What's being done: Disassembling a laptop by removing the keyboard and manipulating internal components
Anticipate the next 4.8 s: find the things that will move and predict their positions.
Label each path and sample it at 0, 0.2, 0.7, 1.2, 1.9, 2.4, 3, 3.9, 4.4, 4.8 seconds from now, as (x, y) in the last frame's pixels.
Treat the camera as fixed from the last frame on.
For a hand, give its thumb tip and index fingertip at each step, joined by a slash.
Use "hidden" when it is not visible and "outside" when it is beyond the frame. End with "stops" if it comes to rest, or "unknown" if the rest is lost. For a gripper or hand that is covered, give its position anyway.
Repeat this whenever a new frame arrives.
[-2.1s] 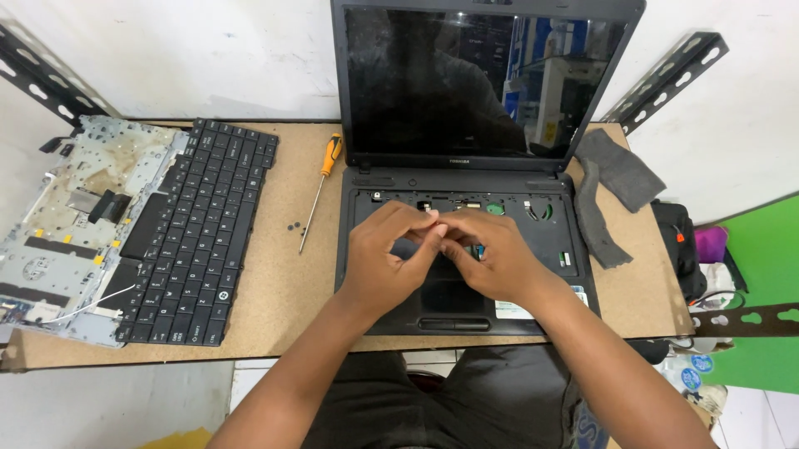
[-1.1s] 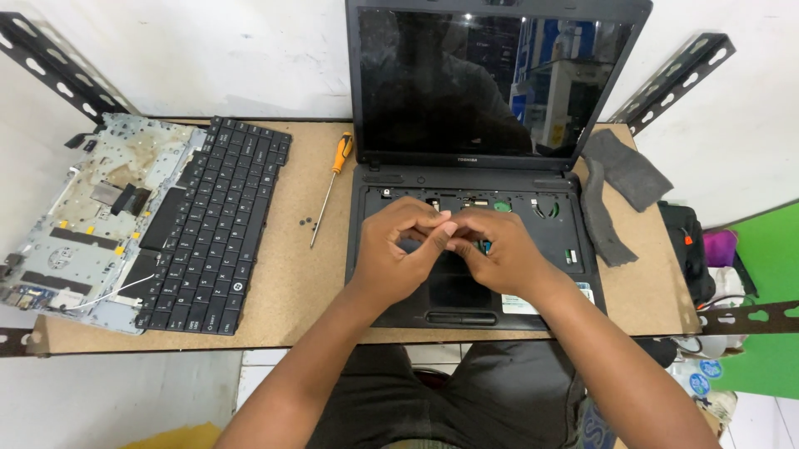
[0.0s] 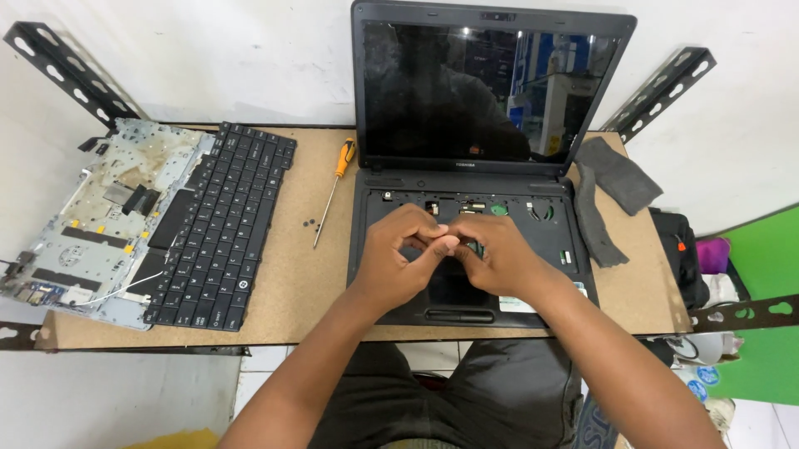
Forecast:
left hand: (454, 236)/(443, 233) (453, 237)/(438, 235) (445, 230)/(426, 230) (452, 235)/(436, 236) (446, 238)/(449, 228) (447, 239)/(458, 226) (456, 228)/(468, 221) (455, 229)/(434, 229) (451, 220)/(424, 235) (448, 234)/(451, 227)
right hand: (439, 241)/(445, 251) (437, 240)/(445, 252) (434, 246)/(437, 236) (437, 246)/(439, 250) (432, 250)/(449, 251) (428, 248)/(448, 248) (437, 246)/(456, 248) (444, 245)/(449, 253) (437, 244)/(445, 241) (445, 240)/(445, 247)

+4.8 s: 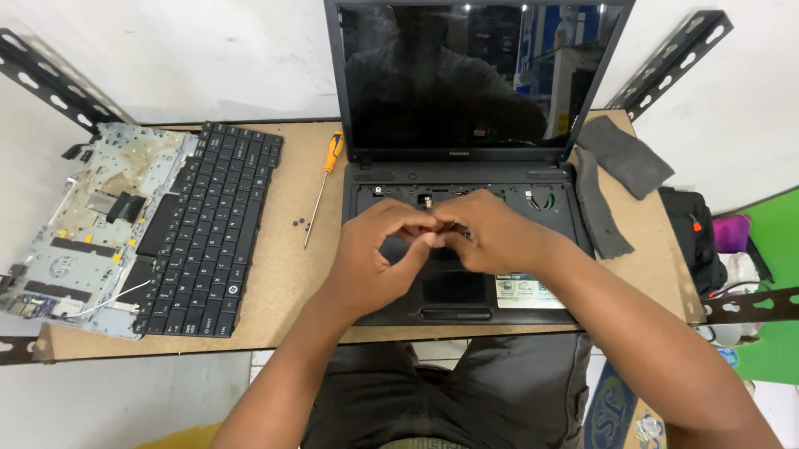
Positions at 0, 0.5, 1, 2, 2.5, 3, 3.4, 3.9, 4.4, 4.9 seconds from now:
left hand: (434, 232)/(437, 224) (427, 234)/(426, 230) (422, 234)/(404, 241) (427, 238)/(418, 243) (429, 236)/(415, 241) (446, 243)/(433, 238) (431, 241)/(429, 240) (427, 229)/(418, 228) (427, 229)/(423, 225) (429, 231)/(413, 238)
right hand: (435, 237)/(435, 244) (428, 244)/(434, 248) (426, 254)/(427, 247) (424, 250)/(430, 247) (421, 248)/(425, 250) (430, 245)/(438, 255) (426, 255)/(427, 244) (418, 241)/(430, 236) (422, 234)/(418, 224) (412, 240)/(433, 236)

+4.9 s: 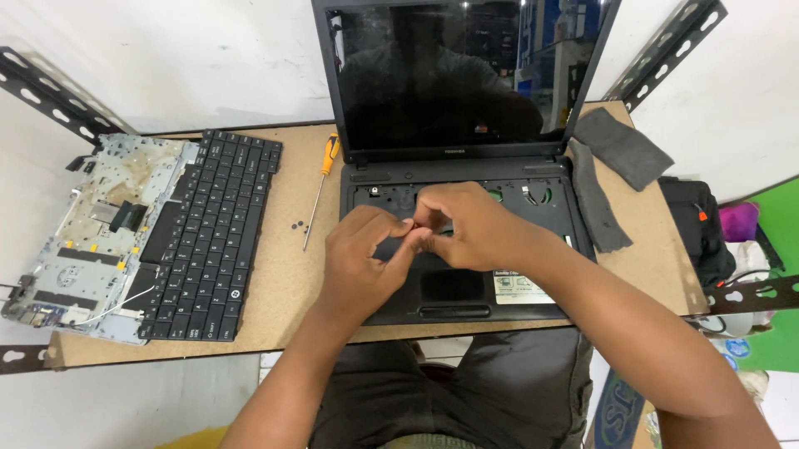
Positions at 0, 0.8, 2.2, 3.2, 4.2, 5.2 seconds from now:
small red-handled screwdriver: (419, 227) (427, 227) (443, 221) (552, 224) (588, 257) (545, 257)
left hand: (421, 228)/(406, 235) (426, 230)/(415, 235) (425, 266)/(423, 247) (294, 244)/(304, 242) (301, 267)/(309, 244) (436, 300)/(406, 257)
right hand: (405, 238)/(426, 233) (407, 242)/(424, 232) (419, 240)/(422, 222) (552, 223)/(553, 214) (599, 253)/(601, 245) (525, 272)/(521, 256)

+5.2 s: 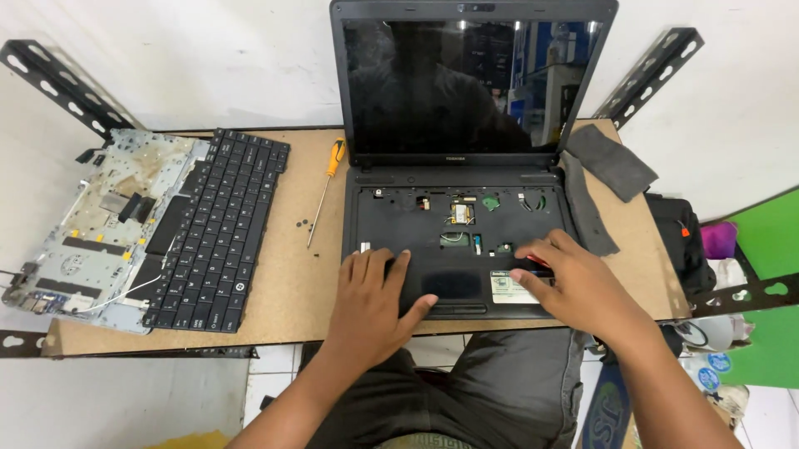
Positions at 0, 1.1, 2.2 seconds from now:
small red-handled screwdriver: (537, 259) (511, 245) (534, 238)
left hand: (433, 297)/(405, 257) (488, 258)/(463, 240) (483, 246)/(460, 231)
right hand: (518, 273)/(515, 258) (501, 257)/(502, 255) (514, 242)/(518, 243)

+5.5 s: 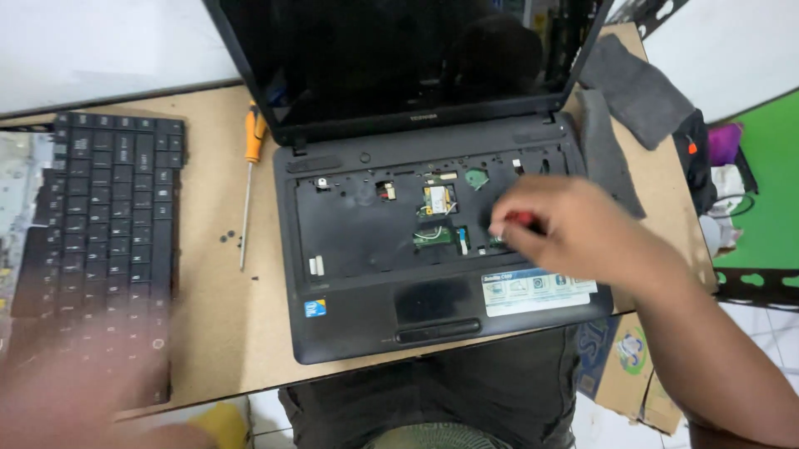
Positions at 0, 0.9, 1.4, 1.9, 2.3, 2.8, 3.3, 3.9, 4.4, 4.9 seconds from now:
small red-handled screwdriver: (521, 220) (460, 229) (436, 223) (429, 238) (431, 236) (442, 239) (453, 242) hidden hidden (563, 327)
right hand: (502, 227)/(493, 235) (446, 237)/(449, 230) (435, 239)/(438, 226) (438, 246)/(422, 222) (441, 247)/(428, 227) (442, 245)/(425, 229) (456, 243)/(451, 238) (497, 351)/(490, 306) (538, 339)/(527, 288) (546, 345)/(527, 307)

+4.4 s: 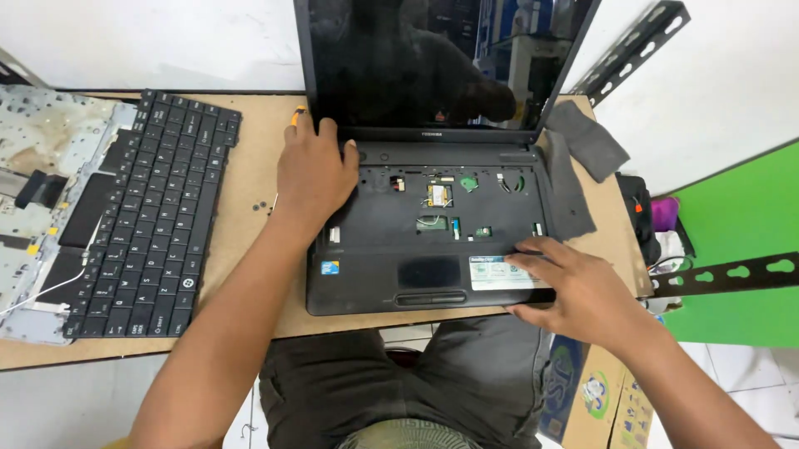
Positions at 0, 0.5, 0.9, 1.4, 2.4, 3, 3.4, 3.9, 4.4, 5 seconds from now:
small red-handled screwdriver: hidden (536, 295) (535, 311) (603, 310) (595, 327) (573, 333) (576, 326) (586, 325) (586, 321) (584, 315)
left hand: (350, 148)/(328, 134) (414, 256)/(418, 222) (419, 320)/(425, 279) (455, 318)/(462, 270) (498, 315)/(487, 249) (543, 305)/(554, 269) (548, 308)/(575, 277) (554, 307)/(560, 292) (556, 314)/(561, 290) (553, 316)/(563, 289)
right hand: (515, 309)/(509, 264) (522, 309)/(508, 278) (512, 312)/(515, 303) (559, 319)/(564, 286) (557, 312)/(572, 282) (547, 310)/(571, 277) (558, 308)/(566, 280) (569, 310)/(567, 287) stops

